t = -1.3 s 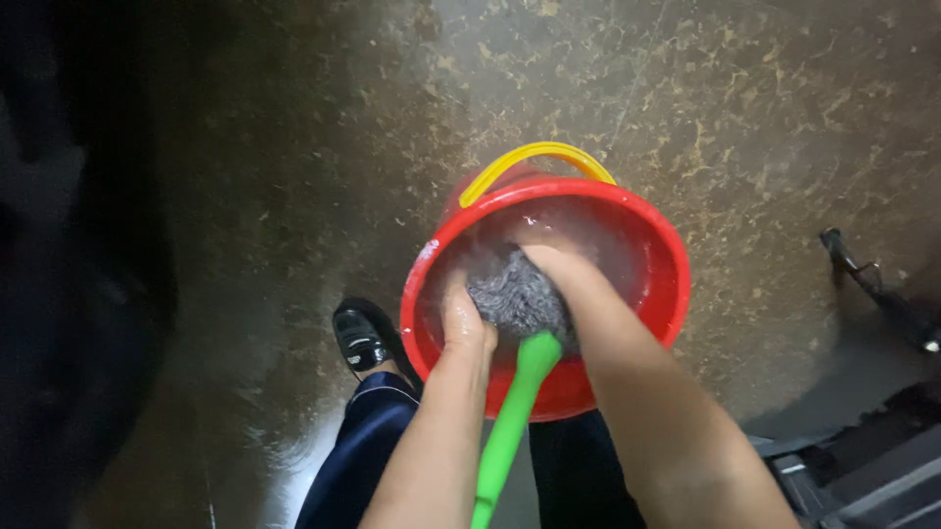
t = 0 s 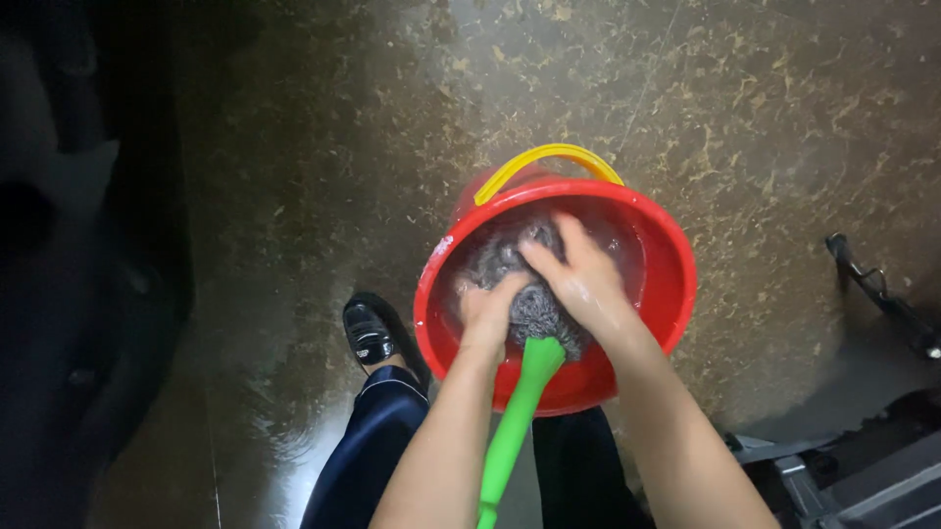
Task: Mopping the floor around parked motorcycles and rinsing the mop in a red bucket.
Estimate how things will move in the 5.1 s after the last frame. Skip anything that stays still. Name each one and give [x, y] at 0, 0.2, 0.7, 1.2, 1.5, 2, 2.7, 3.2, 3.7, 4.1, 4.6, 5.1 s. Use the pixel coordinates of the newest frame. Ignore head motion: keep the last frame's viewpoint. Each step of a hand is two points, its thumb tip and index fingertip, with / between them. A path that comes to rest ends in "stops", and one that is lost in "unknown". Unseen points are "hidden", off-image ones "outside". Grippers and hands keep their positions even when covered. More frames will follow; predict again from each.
mop with green handle and grey string head: [538, 320] [541, 316] [534, 336] [553, 321] [549, 318] [535, 324] [539, 337] [542, 327] [541, 326] [540, 332] [549, 326] [548, 339]
left hand: [527, 272]/[480, 260] [494, 280]/[488, 268] [505, 259]/[455, 247] [506, 290]/[482, 268] [496, 257]/[506, 254] [468, 252]/[493, 247] [485, 258]/[501, 257] [464, 259]/[471, 255] [464, 243]/[496, 240] [468, 252]/[492, 251] [487, 267]/[498, 263] [457, 259]/[508, 260]
right hand: [531, 248]/[553, 216] [579, 257]/[604, 246] [512, 300]/[537, 252] [571, 230]/[572, 234] [546, 252]/[550, 244] [492, 260]/[516, 237] [496, 266]/[506, 248] [546, 228]/[566, 229] [500, 262]/[510, 253] [477, 295]/[487, 264] [511, 244]/[507, 240] [476, 342]/[478, 299]

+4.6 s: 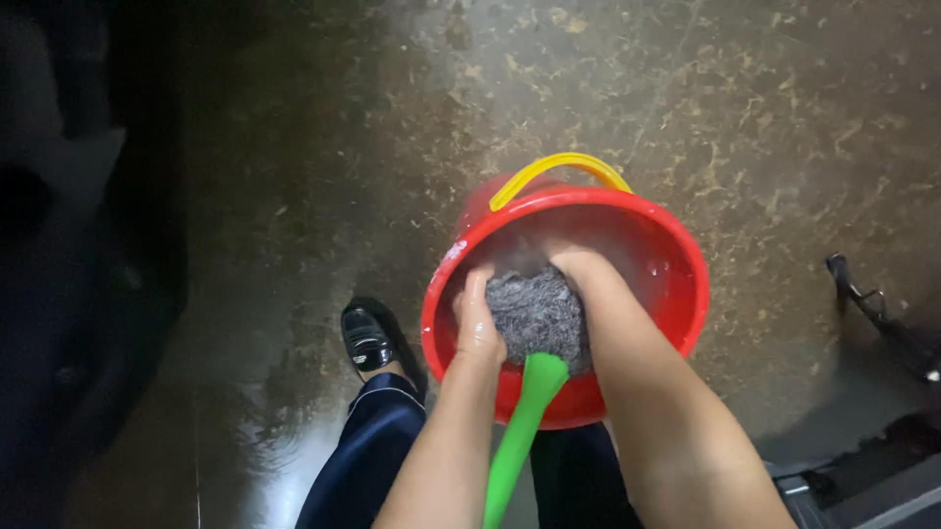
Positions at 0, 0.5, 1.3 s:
left hand: [484, 267]/[494, 265] [454, 258]/[504, 263] [478, 284]/[486, 293]
right hand: [507, 248]/[502, 245] [472, 339]/[477, 296] [499, 286]/[510, 257]

